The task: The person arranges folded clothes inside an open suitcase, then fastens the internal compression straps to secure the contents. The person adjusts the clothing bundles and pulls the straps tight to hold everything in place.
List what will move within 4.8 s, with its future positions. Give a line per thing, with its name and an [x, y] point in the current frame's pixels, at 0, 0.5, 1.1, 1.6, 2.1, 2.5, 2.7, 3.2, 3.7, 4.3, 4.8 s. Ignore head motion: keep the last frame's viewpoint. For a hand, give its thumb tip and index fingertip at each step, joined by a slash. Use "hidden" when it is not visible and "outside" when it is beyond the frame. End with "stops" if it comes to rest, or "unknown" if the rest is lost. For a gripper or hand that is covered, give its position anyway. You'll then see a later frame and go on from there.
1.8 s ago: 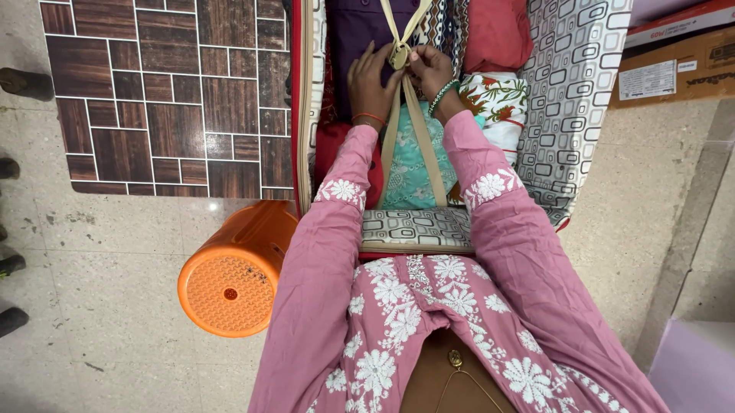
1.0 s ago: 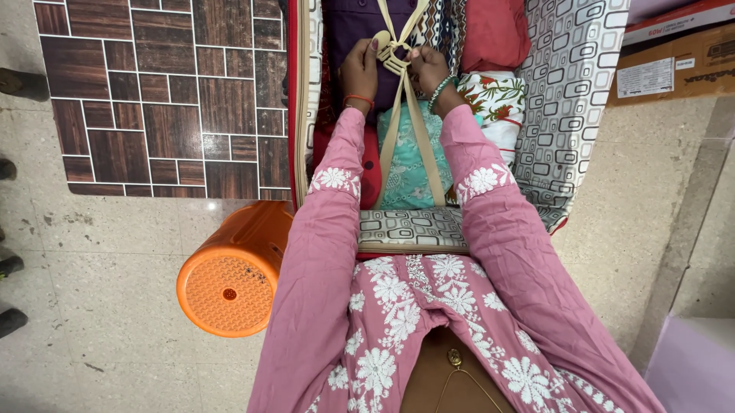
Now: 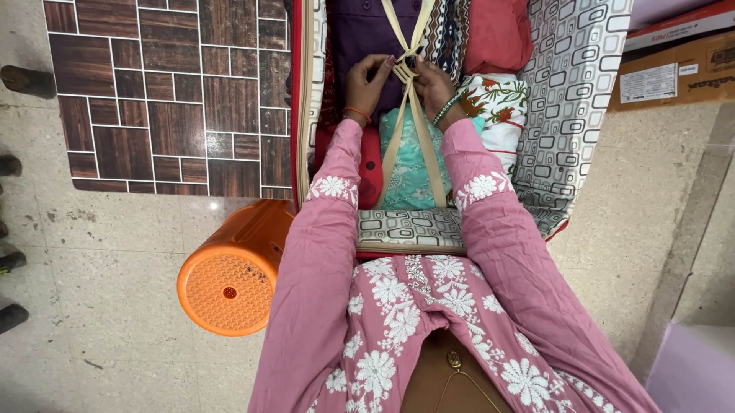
left hand: [391, 61]/[392, 60] [417, 58]/[390, 60] [416, 73]/[391, 68] [405, 66]/[387, 68] [398, 59]/[389, 63] [399, 65]/[390, 71] [400, 61]/[393, 68] [406, 53]/[402, 61] [408, 56]/[410, 55] [406, 56]/[408, 59] [413, 64]/[410, 65]
right hand: [420, 57]/[412, 65] [427, 54]/[417, 69] [419, 64]/[411, 70] [415, 66]/[412, 74] [404, 77]/[410, 78] [409, 77]/[415, 78] [414, 72]/[418, 74] [415, 71]/[423, 63] [420, 61]/[426, 56] [422, 61]/[424, 57] [420, 69]/[425, 62]

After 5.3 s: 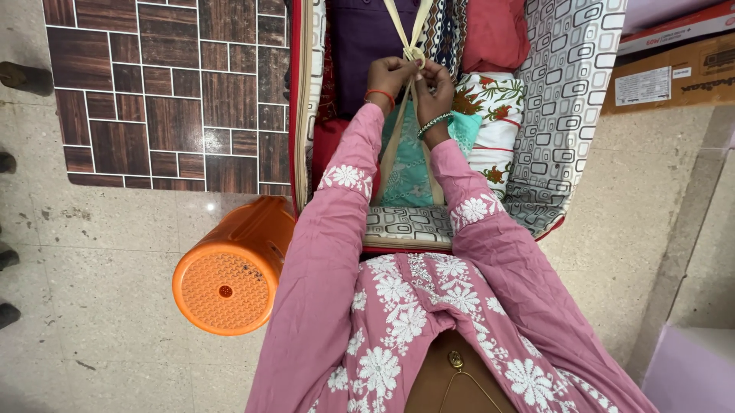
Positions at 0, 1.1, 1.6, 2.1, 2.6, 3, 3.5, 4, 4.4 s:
beige strap with ring buckle: [409, 96] [407, 95] [405, 102] [407, 84] [391, 72] [391, 71] [394, 81] [419, 86] [419, 86]
beige strap with disc buckle: [411, 44] [407, 46] [409, 21] outside outside outside outside [429, 39] [433, 36]
left hand: [418, 62]/[413, 73] [401, 71]/[401, 72] [402, 77]/[401, 86] [396, 51]/[399, 64] [382, 42]/[384, 55] [383, 42]/[386, 52] [387, 49]/[388, 61] [414, 48]/[416, 60] [418, 46]/[420, 58]
right hand: [418, 74]/[422, 64] [408, 64]/[417, 70] [409, 75]/[417, 77] [438, 34]/[440, 32] outside outside outside/[473, 4] [437, 53]/[434, 54] [436, 44]/[431, 39]

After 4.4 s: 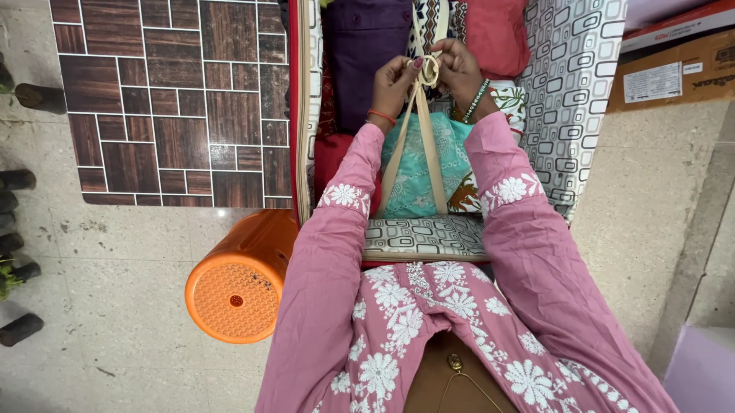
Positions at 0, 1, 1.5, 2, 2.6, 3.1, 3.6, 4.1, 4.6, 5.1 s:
beige strap with ring buckle: [419, 100] [415, 100] [414, 100] [414, 101] [416, 106] [411, 105] [412, 103] [408, 102] [412, 118] [411, 105]
beige strap with disc buckle: [431, 50] [428, 50] [428, 48] [427, 50] [426, 51] [420, 48] [419, 49] stops
left hand: [417, 60]/[419, 72] [416, 64]/[414, 76] [412, 64]/[412, 74] [406, 69]/[397, 67] [421, 74]/[410, 72] [407, 69]/[400, 70] [403, 63]/[398, 71] [399, 66]/[394, 77] [403, 54]/[397, 54] [401, 59]/[396, 59]
right hand: [435, 58]/[429, 54] [437, 54]/[425, 59] [422, 65]/[421, 59] [420, 67]/[423, 65] [423, 66]/[423, 62] [414, 77]/[422, 53] [416, 70]/[434, 43] [413, 77]/[418, 84] [417, 73]/[420, 78] [418, 72]/[414, 76]

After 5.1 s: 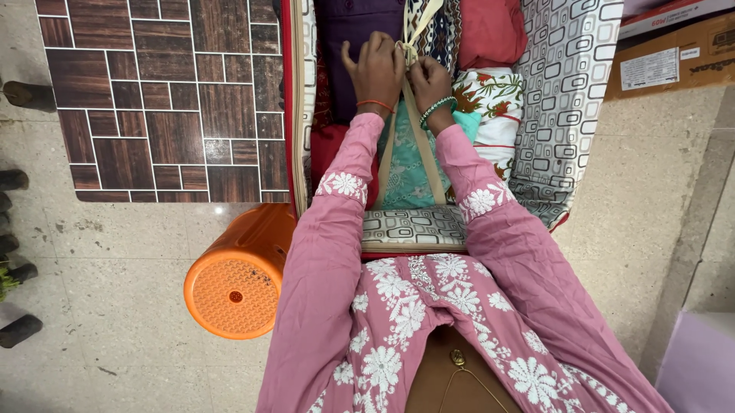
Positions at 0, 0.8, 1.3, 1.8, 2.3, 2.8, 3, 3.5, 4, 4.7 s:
beige strap with ring buckle: [408, 96] [397, 97] [398, 92] [396, 94] [395, 105] [399, 109] [398, 107] [399, 106] [402, 103] [398, 110]
beige strap with disc buckle: [411, 39] [407, 37] [403, 41] [404, 47] [406, 54] [401, 53] [399, 52] [400, 52] stops
left hand: [397, 48]/[393, 49] [393, 44]/[387, 50] [383, 44]/[376, 60] [387, 49]/[380, 67] [390, 64]/[392, 71] [384, 63]/[385, 71] [383, 63]/[383, 74] [387, 61]/[389, 68] [387, 62]/[389, 69] [399, 72]/[386, 75]
right hand: [415, 62]/[411, 66] [408, 72]/[408, 75] [412, 73]/[411, 73] [413, 76]/[404, 74] [391, 87]/[404, 65] [402, 84]/[402, 77] [398, 81]/[403, 86] [403, 80]/[408, 69] [402, 78]/[406, 71] [402, 84]/[413, 63]

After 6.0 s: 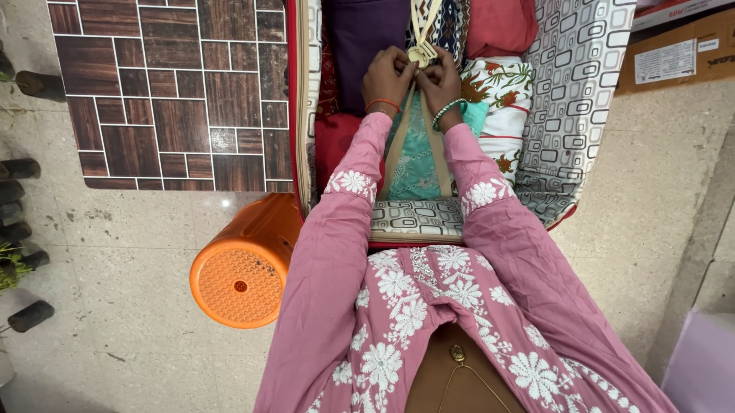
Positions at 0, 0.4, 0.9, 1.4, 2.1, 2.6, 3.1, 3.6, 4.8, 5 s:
beige strap with ring buckle: [411, 96] [413, 95] [414, 93] [416, 88] [418, 84] [417, 82] [415, 81] [417, 79] [426, 127] [424, 129]
left hand: [415, 62]/[404, 62] [417, 60]/[405, 61] [414, 52]/[405, 61] [414, 54]/[409, 62] [408, 42]/[405, 58] [408, 39]/[405, 51] [406, 42]/[403, 56] [405, 37]/[404, 56] [401, 39]/[396, 58] [398, 38]/[394, 58]
right hand: [416, 70]/[431, 45] [418, 70]/[434, 46] [425, 67]/[428, 46] [427, 57]/[429, 47] [428, 51]/[431, 49] [428, 48]/[431, 46] [427, 51]/[427, 48] [430, 46]/[428, 44] [430, 60]/[428, 49] [427, 68]/[425, 58]

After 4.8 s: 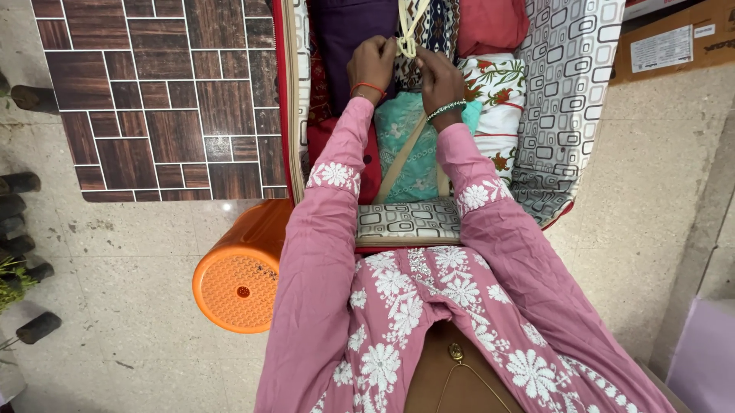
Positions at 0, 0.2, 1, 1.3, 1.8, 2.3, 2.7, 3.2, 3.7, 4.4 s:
beige strap with ring buckle: [419, 124] [418, 126] [408, 104] [409, 104] [415, 87] [416, 80] [414, 74] [411, 76] [410, 91] [414, 92]
left hand: [392, 36]/[388, 56] [389, 35]/[386, 56] [391, 30]/[395, 48] [393, 30]/[397, 48] [394, 44]/[399, 49] [394, 54]/[393, 60] [391, 49]/[390, 61] [401, 58]/[397, 64] [410, 47]/[411, 55] [412, 50]/[409, 58]
right hand: [421, 57]/[418, 46] [419, 65]/[416, 55] [409, 59]/[399, 63] [411, 58]/[401, 62] [416, 62]/[407, 65] [407, 69]/[422, 56] [425, 48]/[416, 62] [415, 58]/[417, 59] [423, 51]/[421, 51] [424, 47]/[421, 50]

